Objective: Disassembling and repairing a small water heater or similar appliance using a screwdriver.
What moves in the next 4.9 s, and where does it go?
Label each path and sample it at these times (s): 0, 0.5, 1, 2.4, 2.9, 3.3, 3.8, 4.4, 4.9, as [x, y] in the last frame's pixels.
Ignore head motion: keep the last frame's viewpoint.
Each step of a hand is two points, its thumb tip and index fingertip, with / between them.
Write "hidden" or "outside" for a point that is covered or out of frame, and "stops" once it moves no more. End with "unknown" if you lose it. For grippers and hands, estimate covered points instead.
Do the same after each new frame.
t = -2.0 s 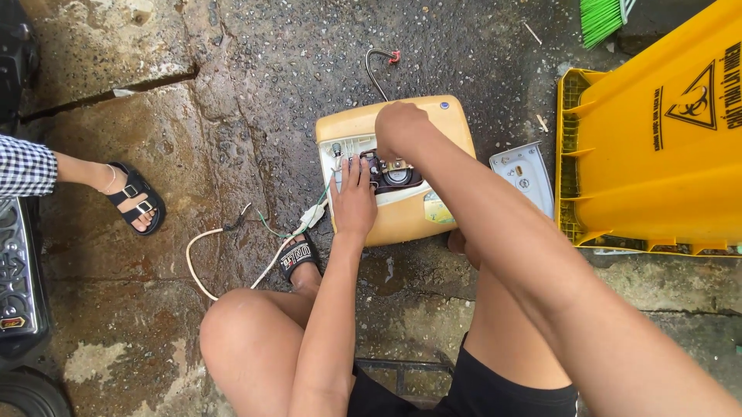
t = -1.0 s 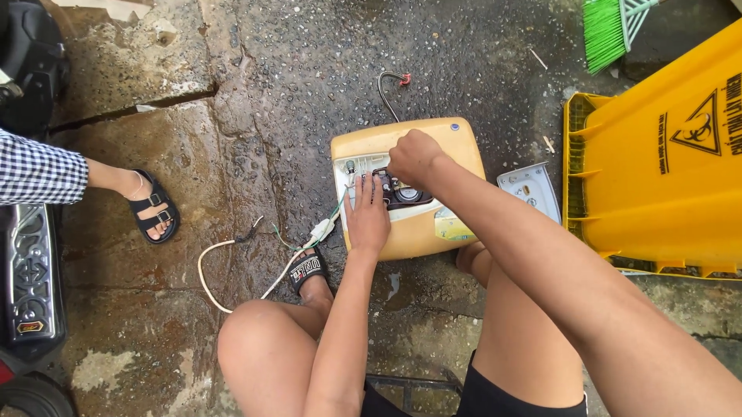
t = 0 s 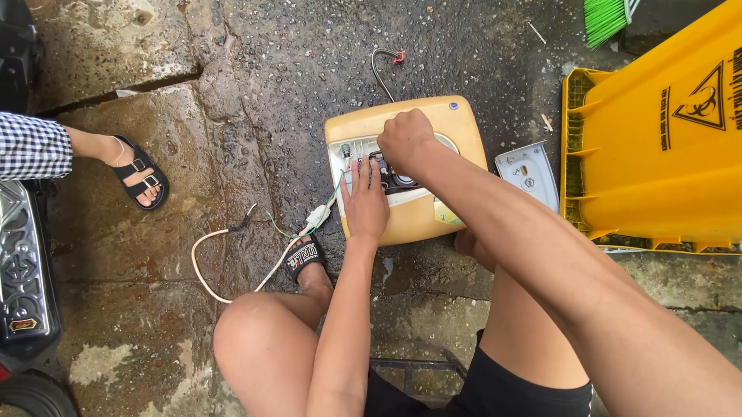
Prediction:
grey-handled screwdriver: hidden hidden hidden [545, 194] [517, 171] [531, 185] [567, 206] [635, 127] [662, 142]
green ground wire: [296, 236] [296, 236] [296, 236] [296, 236] [296, 236] [296, 236] [296, 236] [311, 229] [352, 211]
left hand: [380, 189]/[375, 161] [380, 190]/[374, 162] [380, 190]/[375, 162] [379, 185]/[377, 158] [377, 190]/[369, 159] [383, 191]/[374, 160] [381, 189]/[373, 160] [294, 231]/[301, 227] [401, 211]/[405, 200]
right hand: [395, 150]/[394, 145] [395, 145]/[400, 136] [388, 157]/[388, 151] [525, 187]/[529, 185] [509, 174]/[511, 170] [519, 185]/[523, 183] [551, 206]/[560, 204] [567, 131]/[584, 127] [606, 136]/[603, 124]

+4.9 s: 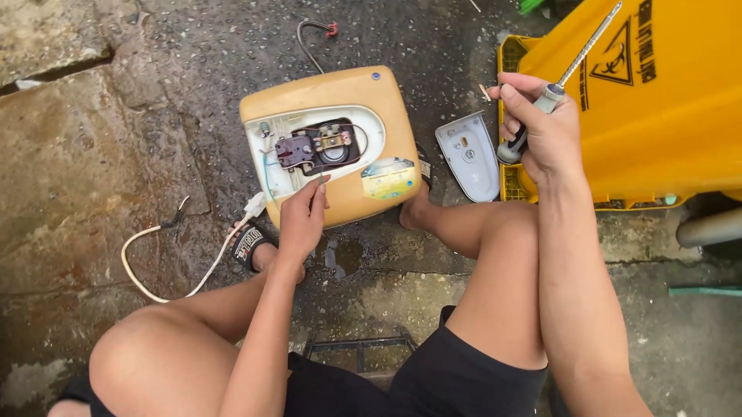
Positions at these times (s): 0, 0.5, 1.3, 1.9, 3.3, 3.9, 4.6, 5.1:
grey-handled screwdriver: [554, 91] [524, 142] [471, 147] [570, 106] [421, 76] [349, 122] [337, 122] [342, 115]
green ground wire: [270, 191] [284, 182] [294, 177] [280, 173] [282, 183] [289, 184] stops
left hand: [322, 186]/[329, 175] [352, 151]/[350, 153] [354, 151]/[352, 150] [349, 126]/[350, 129] [347, 156]/[349, 163] [349, 156]/[352, 159] stops
right hand: [504, 90]/[502, 78] [495, 142]/[497, 140] [463, 153]/[464, 157] [532, 99]/[535, 104] [407, 99]/[404, 97] [354, 136]/[357, 136] [347, 138]/[350, 123] [347, 132]/[345, 125]

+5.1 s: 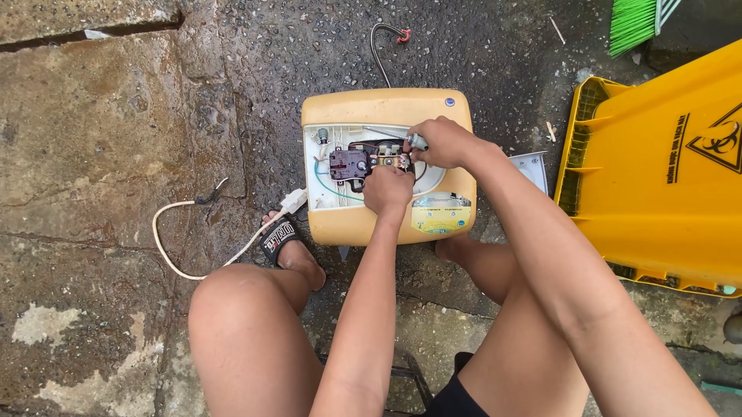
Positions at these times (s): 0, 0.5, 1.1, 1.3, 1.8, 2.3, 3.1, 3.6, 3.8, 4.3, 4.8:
grey-handled screwdriver: [410, 139] [408, 145] [394, 160] [392, 160] [409, 146] [447, 161] [446, 161] [445, 160] [444, 159] [446, 160] [416, 149]
right hand: [412, 157]/[410, 149] [409, 160]/[411, 154] [413, 160]/[411, 159] [413, 158]/[410, 157] [409, 163]/[418, 142] [463, 165]/[451, 151] [460, 165]/[444, 157] [460, 164]/[444, 156] [457, 163]/[442, 154] [459, 164]/[444, 155] [432, 147]/[428, 139]

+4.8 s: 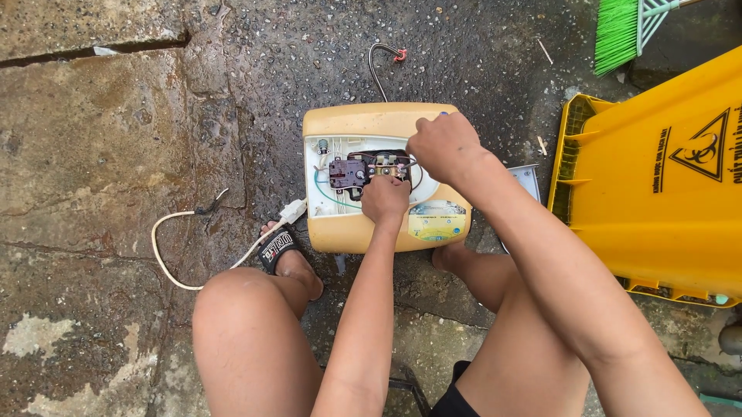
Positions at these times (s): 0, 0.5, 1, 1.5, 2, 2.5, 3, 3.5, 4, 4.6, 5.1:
right hand: [428, 156]/[424, 149] [412, 149]/[414, 134] [412, 138]/[431, 128] [429, 149]/[429, 141] [415, 155]/[423, 137] [410, 142]/[436, 137] [420, 153]/[428, 142] [408, 143]/[427, 142] [421, 160]/[427, 140] [419, 168]/[422, 141] [411, 143]/[420, 145]

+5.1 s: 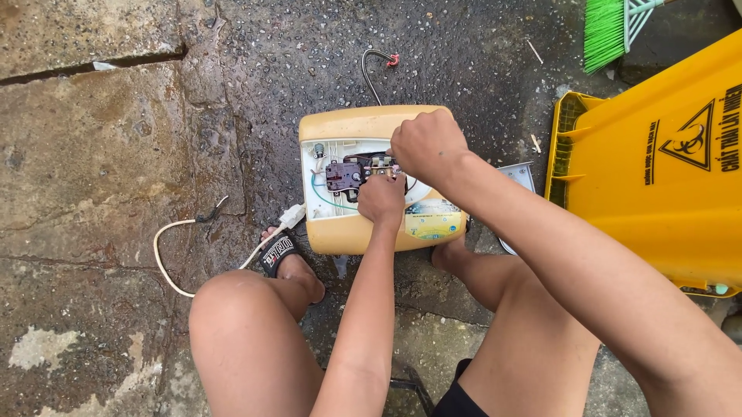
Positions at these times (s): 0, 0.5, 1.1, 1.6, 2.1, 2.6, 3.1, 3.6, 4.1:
right hand: [403, 144]/[412, 146] [405, 181]/[381, 179] [407, 160]/[407, 141] [395, 156]/[416, 137] [412, 161]/[407, 135] [405, 153]/[408, 140] [404, 158]/[410, 141] [398, 147]/[407, 144] [412, 152]/[409, 150]

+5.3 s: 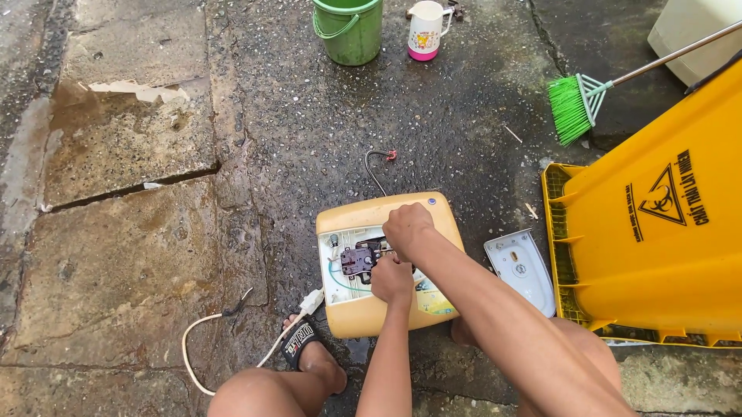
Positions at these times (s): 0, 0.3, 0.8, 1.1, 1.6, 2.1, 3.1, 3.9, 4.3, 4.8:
grey-handled screwdriver: hidden hidden hidden hidden hidden hidden [431, 224] [478, 248] [468, 254] [457, 258]
left hand: [399, 266]/[407, 266] [395, 265]/[404, 264] [395, 263]/[406, 266] [395, 263]/[402, 269] [397, 260]/[400, 267] [407, 254]/[405, 259] [413, 274]/[405, 267] [398, 282]/[399, 281] [385, 321]/[382, 295] [401, 310]/[384, 290]
right hand: [401, 244]/[400, 235] [400, 251]/[402, 235] [402, 242]/[404, 240] [393, 242]/[397, 242] [397, 238]/[401, 237] [401, 244]/[404, 246] [435, 225]/[430, 222] [488, 253]/[476, 242] [476, 262]/[463, 247] [465, 265]/[452, 251]

